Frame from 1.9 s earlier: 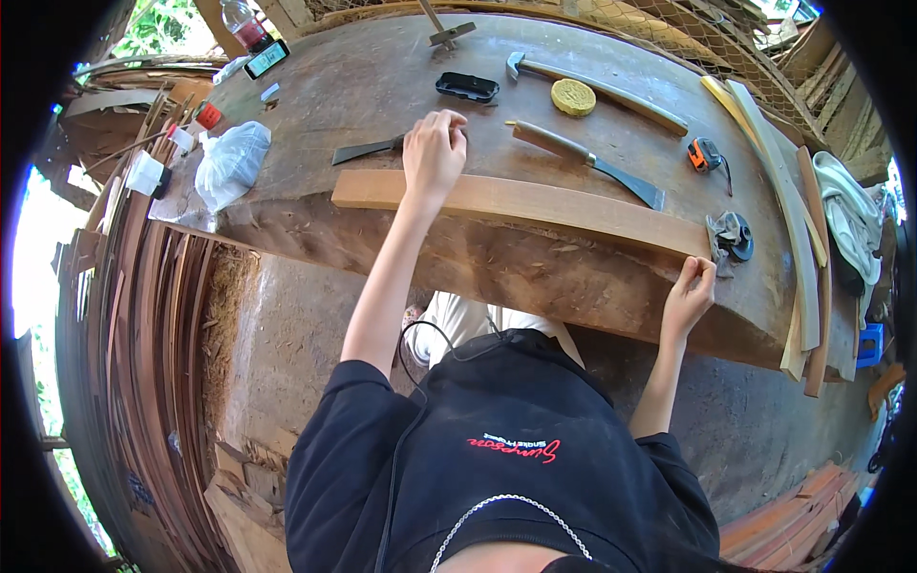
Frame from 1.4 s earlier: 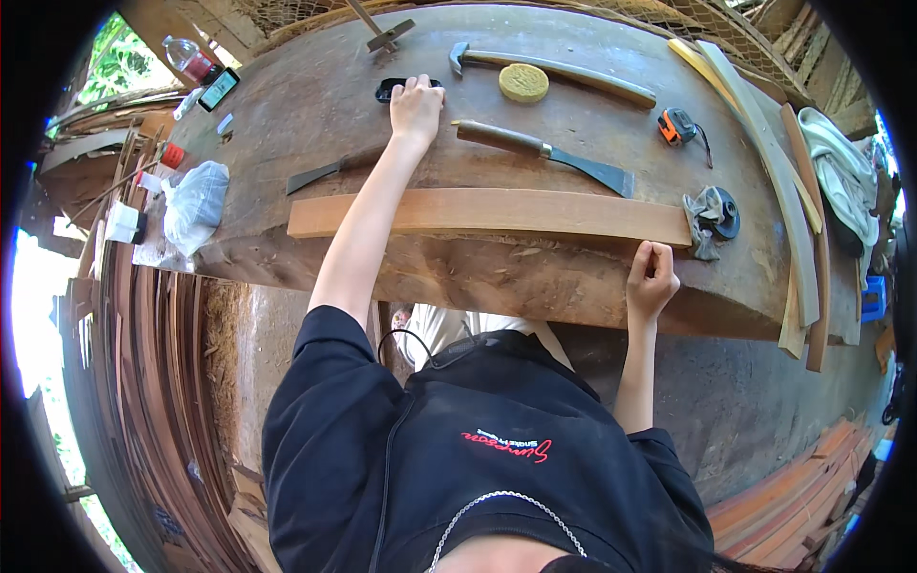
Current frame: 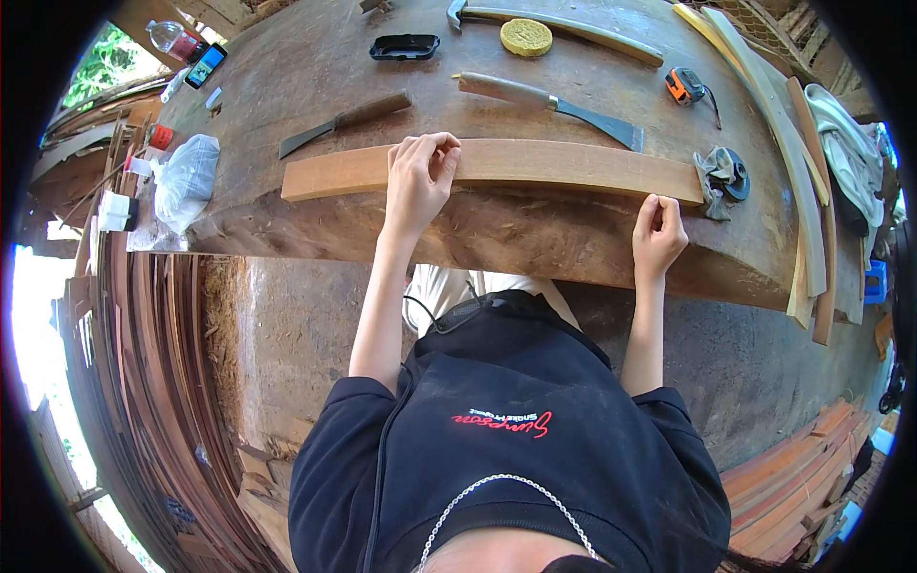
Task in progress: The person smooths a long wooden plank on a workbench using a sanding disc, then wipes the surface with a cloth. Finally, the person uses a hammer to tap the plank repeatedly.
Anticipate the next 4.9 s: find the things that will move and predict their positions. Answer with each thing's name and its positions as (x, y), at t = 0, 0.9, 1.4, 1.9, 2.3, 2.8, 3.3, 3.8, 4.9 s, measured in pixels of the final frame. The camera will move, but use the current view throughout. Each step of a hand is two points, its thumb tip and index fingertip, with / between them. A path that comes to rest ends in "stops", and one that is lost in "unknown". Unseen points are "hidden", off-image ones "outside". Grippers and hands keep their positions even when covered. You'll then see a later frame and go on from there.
claw hammer with wooden handle: (559, 24) (559, 24) (556, 25) (582, 20) (547, 169) (561, 188) (554, 203) (562, 191) (560, 188)
left hand: (457, 150)/(455, 144) (460, 155)/(456, 150) (465, 158)/(462, 153) (468, 150)/(464, 143) (470, 146)/(464, 141) (477, 147)/(469, 140) (479, 149)/(473, 141) (480, 166)/(451, 125) (475, 172)/(442, 128)
right hand: (652, 194)/(651, 206) (606, 39)/(611, 36) (572, 36)/(584, 25) (593, 65)/(610, 84) (576, 234)/(585, 218) (588, 265)/(603, 263) (584, 272)/(598, 268) (591, 271)/(600, 261) (596, 263)/(604, 248)

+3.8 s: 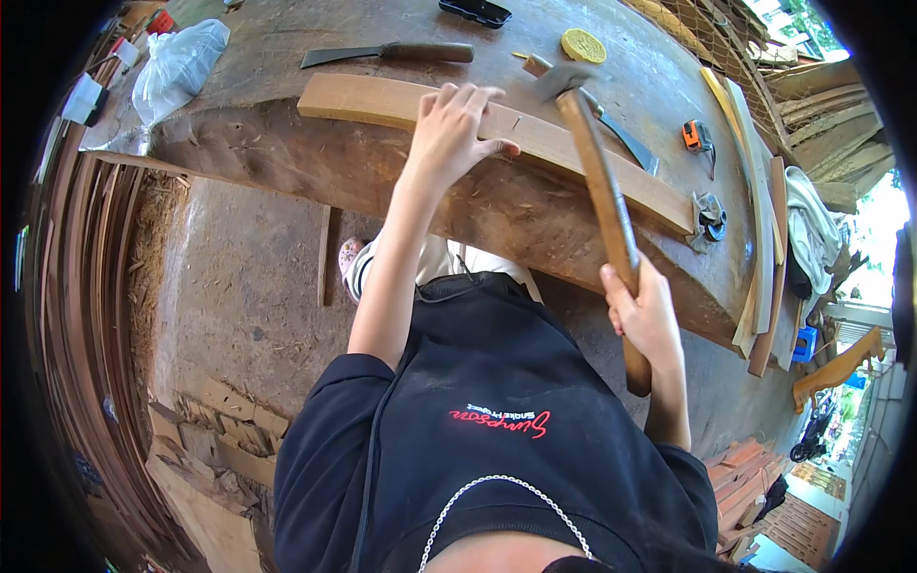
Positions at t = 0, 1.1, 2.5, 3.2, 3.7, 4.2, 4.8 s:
claw hammer with wooden handle: (602, 189) (605, 186) (584, 196) (677, 167) (602, 188) (570, 208) (648, 167)
right hand: (604, 267)/(606, 260) (614, 260)/(615, 249) (580, 264)/(586, 281) (614, 249)/(616, 274) (587, 261)/(595, 281) (580, 274)/(586, 276) (610, 257)/(614, 277)

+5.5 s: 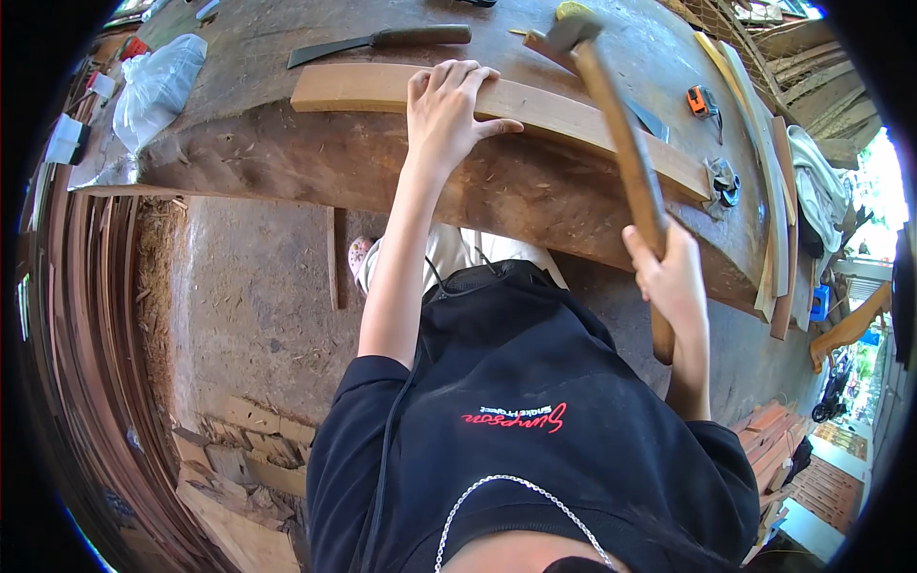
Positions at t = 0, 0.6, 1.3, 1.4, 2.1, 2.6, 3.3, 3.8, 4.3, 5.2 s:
claw hammer with wooden handle: (630, 150) (600, 177) (588, 177) (589, 179) (637, 146) (594, 173) (634, 142) (587, 173) (600, 169) (608, 154)
right hand: (625, 233)/(631, 233) (606, 241)/(611, 250) (609, 246)/(613, 245) (608, 244)/(612, 242) (623, 232)/(628, 234) (609, 240)/(614, 245) (614, 235)/(618, 233) (599, 246)/(603, 242) (604, 240)/(609, 238) (599, 233)/(603, 226)

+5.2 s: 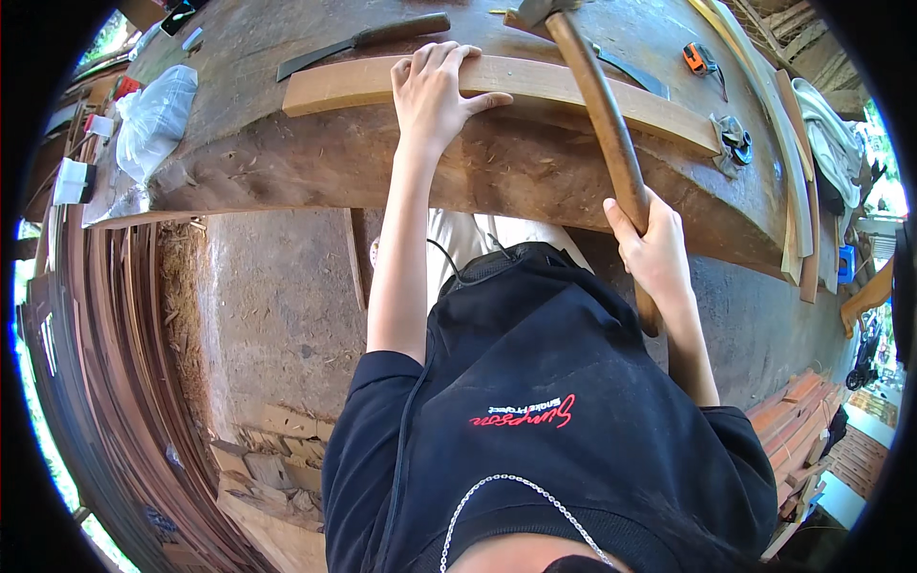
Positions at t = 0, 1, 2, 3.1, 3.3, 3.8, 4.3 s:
claw hammer with wooden handle: (608, 122) (585, 145) (639, 114) (594, 117) (590, 125) (586, 162) (620, 154)
right hand: (609, 204)/(613, 198) (603, 206)/(610, 207) (629, 194)/(634, 206) (618, 197)/(619, 194) (601, 204)/(604, 202) (605, 216)/(607, 215) (627, 209)/(631, 216)

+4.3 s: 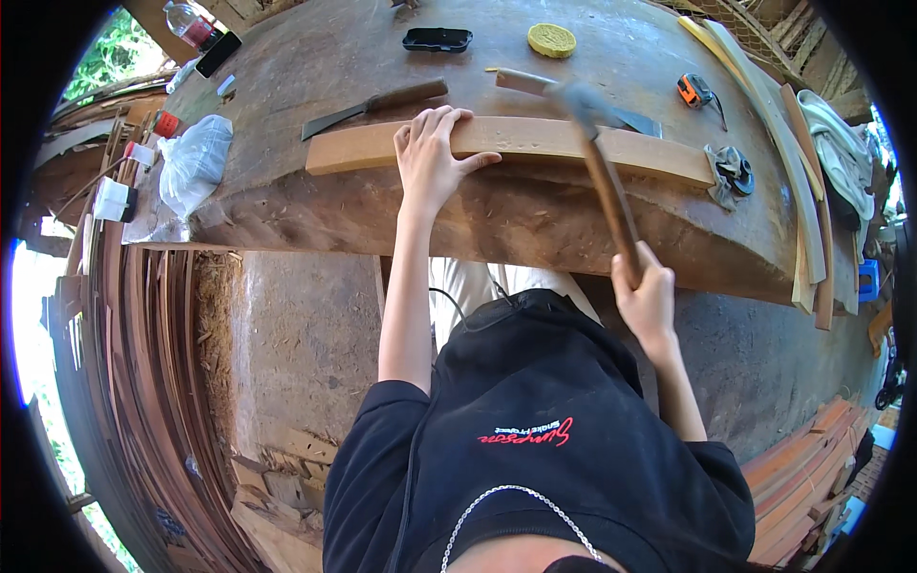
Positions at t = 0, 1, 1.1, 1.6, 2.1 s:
claw hammer with wooden handle: (612, 201) (650, 155) (704, 162) (689, 140) (693, 134)
right hand: (619, 254)/(625, 260) (646, 228)/(650, 238) (650, 225)/(649, 238) (634, 222)/(637, 238) (649, 210)/(652, 230)

